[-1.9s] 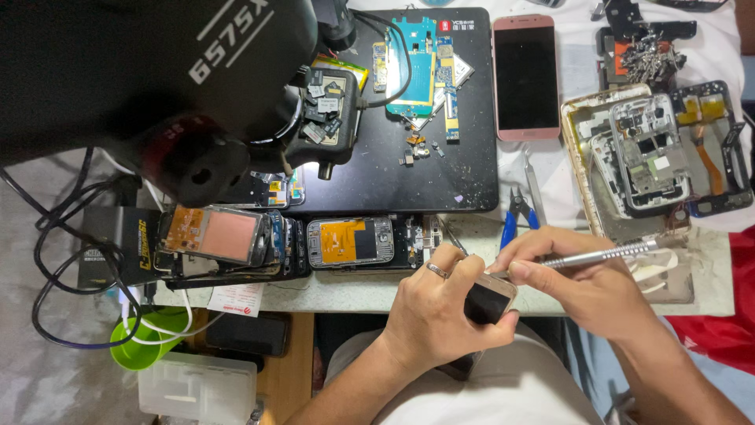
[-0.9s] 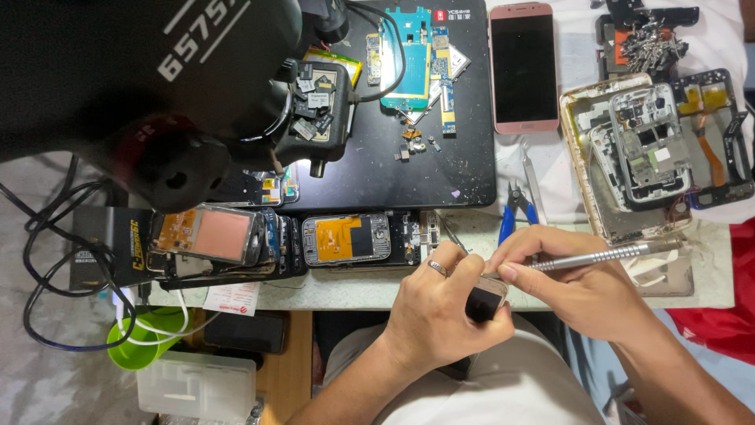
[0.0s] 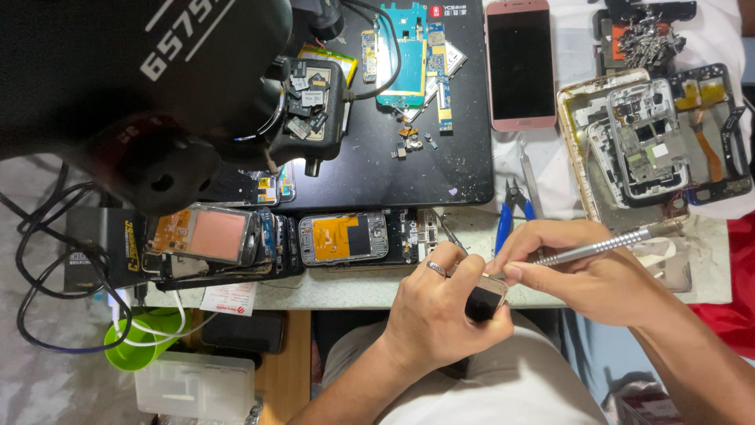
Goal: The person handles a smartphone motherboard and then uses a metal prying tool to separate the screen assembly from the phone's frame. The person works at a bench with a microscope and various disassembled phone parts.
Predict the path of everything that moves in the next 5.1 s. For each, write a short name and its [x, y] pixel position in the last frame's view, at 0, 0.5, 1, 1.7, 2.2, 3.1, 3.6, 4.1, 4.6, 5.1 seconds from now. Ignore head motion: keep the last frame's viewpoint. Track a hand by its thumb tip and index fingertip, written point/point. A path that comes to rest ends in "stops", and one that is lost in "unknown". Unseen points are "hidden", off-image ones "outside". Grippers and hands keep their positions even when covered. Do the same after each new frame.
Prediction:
gold smartphone with black screen: [484, 301] [485, 300] [482, 297] [480, 297] [481, 297] [483, 299] [467, 295] [480, 301] stops
silver craft knife with grooved handle: [580, 251] [572, 221] [577, 246] [602, 278] [577, 229] [585, 249] [596, 258] [605, 277] [577, 254] [581, 245]
left hand: [499, 304]/[481, 271] [502, 306]/[484, 264] [496, 300]/[475, 268] [492, 297]/[474, 268] [493, 298]/[474, 269] [497, 302]/[475, 270] [490, 293]/[456, 263] [497, 308]/[470, 273] [507, 311]/[478, 271] [515, 320]/[471, 264]
right hand: [514, 272]/[512, 275] [514, 250]/[510, 257] [517, 263]/[508, 263] [516, 279]/[509, 277] [510, 261]/[506, 264] [521, 264]/[516, 266] [539, 260]/[535, 265] [519, 278]/[511, 275] [513, 269]/[508, 271] [520, 268]/[514, 267]

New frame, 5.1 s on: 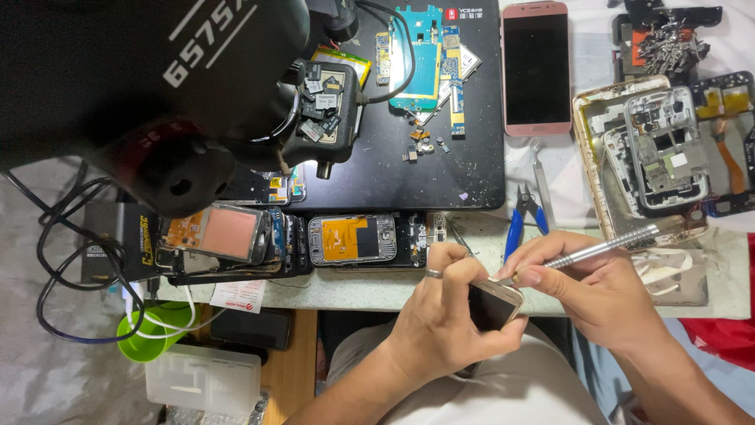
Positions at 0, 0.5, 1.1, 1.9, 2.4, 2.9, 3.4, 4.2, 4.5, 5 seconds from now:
gold smartphone with black screen: [493, 306] [490, 306] [489, 305] [499, 311] [499, 312] [487, 306] [494, 311] [497, 307] [492, 303] [473, 296]
silver craft knife with grooved handle: [592, 251] [587, 247] [589, 249] [584, 262] [584, 270] [599, 292] [631, 312] [599, 263] [595, 259] [571, 245]
left hand: [522, 324]/[481, 266] [517, 326]/[477, 275] [518, 324]/[484, 270] [523, 322]/[488, 277] [519, 325]/[487, 280] [523, 326]/[461, 263] [522, 332]/[476, 269] [528, 323]/[482, 258] [533, 336]/[480, 250] [476, 263]/[459, 270]
right hand: [530, 272]/[523, 271] [533, 271]/[526, 270] [529, 271]/[523, 270] [524, 279]/[518, 278] [521, 286]/[517, 284] [531, 294]/[525, 286] [537, 304]/[533, 290] [544, 278]/[535, 274] [530, 276]/[528, 269] [524, 280]/[517, 245]

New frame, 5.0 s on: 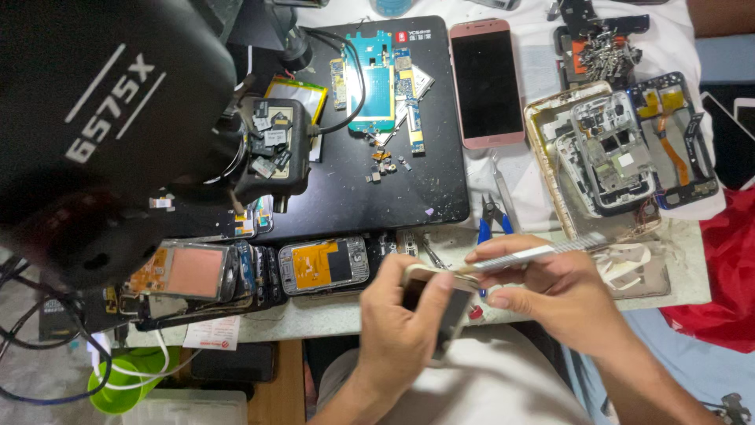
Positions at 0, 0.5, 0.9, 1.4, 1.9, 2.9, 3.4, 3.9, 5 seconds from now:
gold smartphone with black screen: [446, 312] [426, 315] [428, 313] [449, 321] [448, 318] [452, 298] [454, 297] [458, 294] [467, 322]
silver craft knife with grooved handle: [537, 251] [507, 256] [511, 254] [558, 277] [550, 256] [533, 235] [537, 239] [538, 238] [541, 230]
flat metal tweezers with curved tip: [505, 195] [506, 184] [528, 225] [537, 239] [528, 232] [524, 232] [525, 233] [521, 233] [525, 219]
left hand: [445, 278]/[431, 286] [426, 277]/[413, 284] [428, 275]/[417, 281] [447, 287]/[454, 263] [435, 272]/[456, 260] [482, 292]/[456, 255] [483, 291]/[457, 261] [487, 294]/[458, 256] [470, 251]/[476, 256]
right hand: [495, 289]/[486, 256] [501, 215]/[514, 189] [516, 236]/[520, 232] [563, 224]/[538, 231] [552, 210]/[535, 216] [543, 211]/[526, 223] [538, 218]/[531, 220] [541, 228]/[535, 231] [525, 206]/[519, 215]

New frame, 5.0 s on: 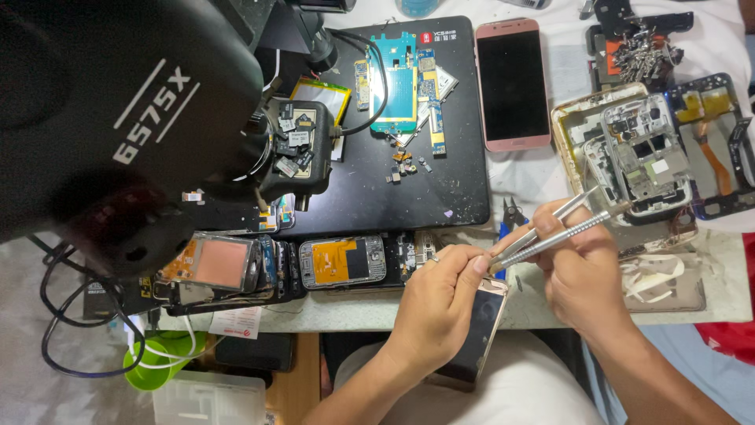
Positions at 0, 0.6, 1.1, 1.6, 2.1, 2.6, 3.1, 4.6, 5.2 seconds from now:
gold smartphone with black screen: [477, 328] [470, 327] [472, 327] [471, 328] [481, 328] [483, 334] [477, 336] [462, 339] [469, 342]
silver craft knife with grooved handle: [557, 238] [557, 229] [553, 219] [543, 223] [557, 216] [562, 228] [550, 223] [537, 194] [539, 207]
flat metal tweezers with curved tip: [540, 227] [536, 210] [531, 201] [517, 204] [522, 195] [524, 207] [514, 202] [483, 207] [495, 213]
left hand: [482, 257]/[489, 262] [479, 253]/[484, 261] [489, 246]/[501, 249] [478, 246]/[493, 259] [487, 253]/[496, 265] [488, 260]/[499, 264] [484, 261]/[491, 258] [458, 264]/[467, 269] [471, 265]/[480, 269]
right hand: [541, 213]/[535, 223] [535, 205]/[520, 217] [523, 202]/[514, 214] [552, 223]/[541, 220] [539, 226]/[522, 231] [546, 240]/[531, 233] [543, 233]/[525, 223] [525, 217]/[544, 196] [521, 249]/[523, 227]

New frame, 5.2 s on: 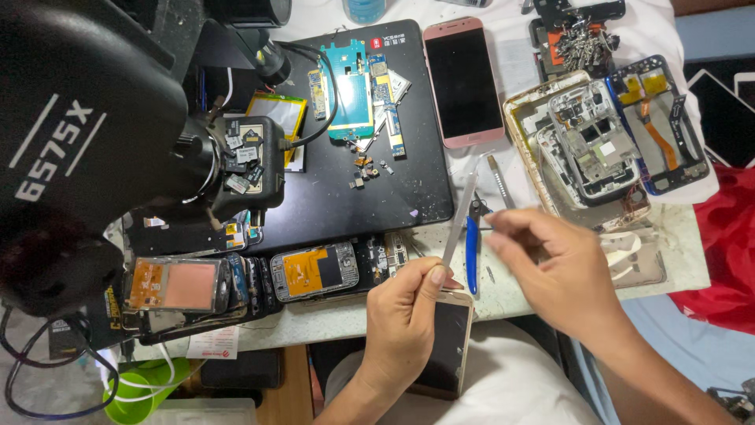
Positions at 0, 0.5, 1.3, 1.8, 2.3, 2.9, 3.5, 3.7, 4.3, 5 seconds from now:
gold smartphone with black screen: [446, 345] [459, 349] [461, 317] [452, 316] [459, 315] stops
flat metal tweezers with curved tip: [460, 214] [500, 223] [559, 283] [555, 301] [555, 307] [553, 307] [549, 282] [562, 310] [546, 307] [551, 289]
left hand: [441, 267]/[451, 270] [460, 283]/[464, 285] [479, 339]/[441, 256] [474, 329]/[429, 275] [476, 330]/[435, 274] [476, 329]/[436, 276] [480, 332]/[440, 276] [480, 331]/[435, 274] stops
right hand: [491, 246]/[491, 224] [467, 264]/[464, 269] [489, 292]/[490, 292] [491, 295]/[480, 298] [496, 301]/[482, 298] [493, 299]/[479, 298] [495, 292]/[485, 291] [493, 295]/[483, 290] [489, 294]/[478, 290] [487, 290]/[478, 286]

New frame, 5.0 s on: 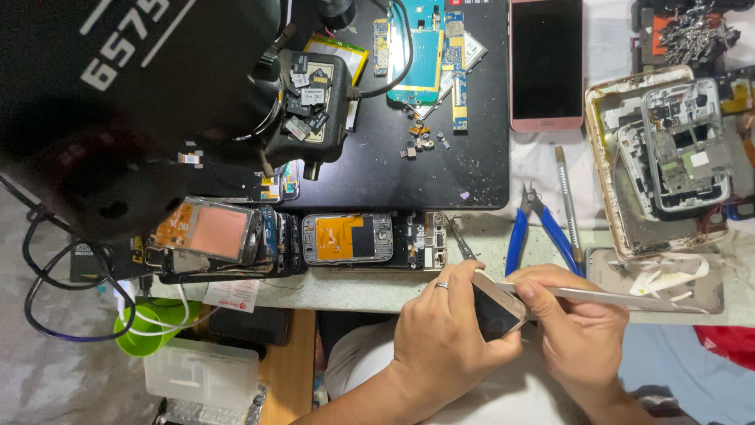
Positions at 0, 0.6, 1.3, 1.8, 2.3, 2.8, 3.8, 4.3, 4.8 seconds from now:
gold smartphone with black screen: [497, 308] [502, 313] [505, 320] [499, 321] [492, 324] [495, 330] [569, 275] [567, 259] [576, 257]
flat metal tweezers with curved tip: [602, 297] [595, 263] [585, 253] [588, 259] [591, 262] [607, 280] [717, 403] [705, 380] [711, 373]
left hand: [514, 324]/[472, 262] [516, 332]/[479, 269] [519, 340]/[485, 276] [513, 340]/[476, 267] [519, 349]/[468, 281] [520, 364]/[472, 291] [570, 308]/[547, 242] [574, 294]/[556, 223] [584, 285]/[572, 215]
right hand: [527, 287]/[518, 281] [523, 283]/[515, 282] [521, 291]/[511, 290] [513, 294]/[507, 294] [515, 295]/[510, 295] [515, 309]/[511, 304] [601, 313]/[605, 294] [602, 298]/[607, 278] [618, 280]/[625, 266]

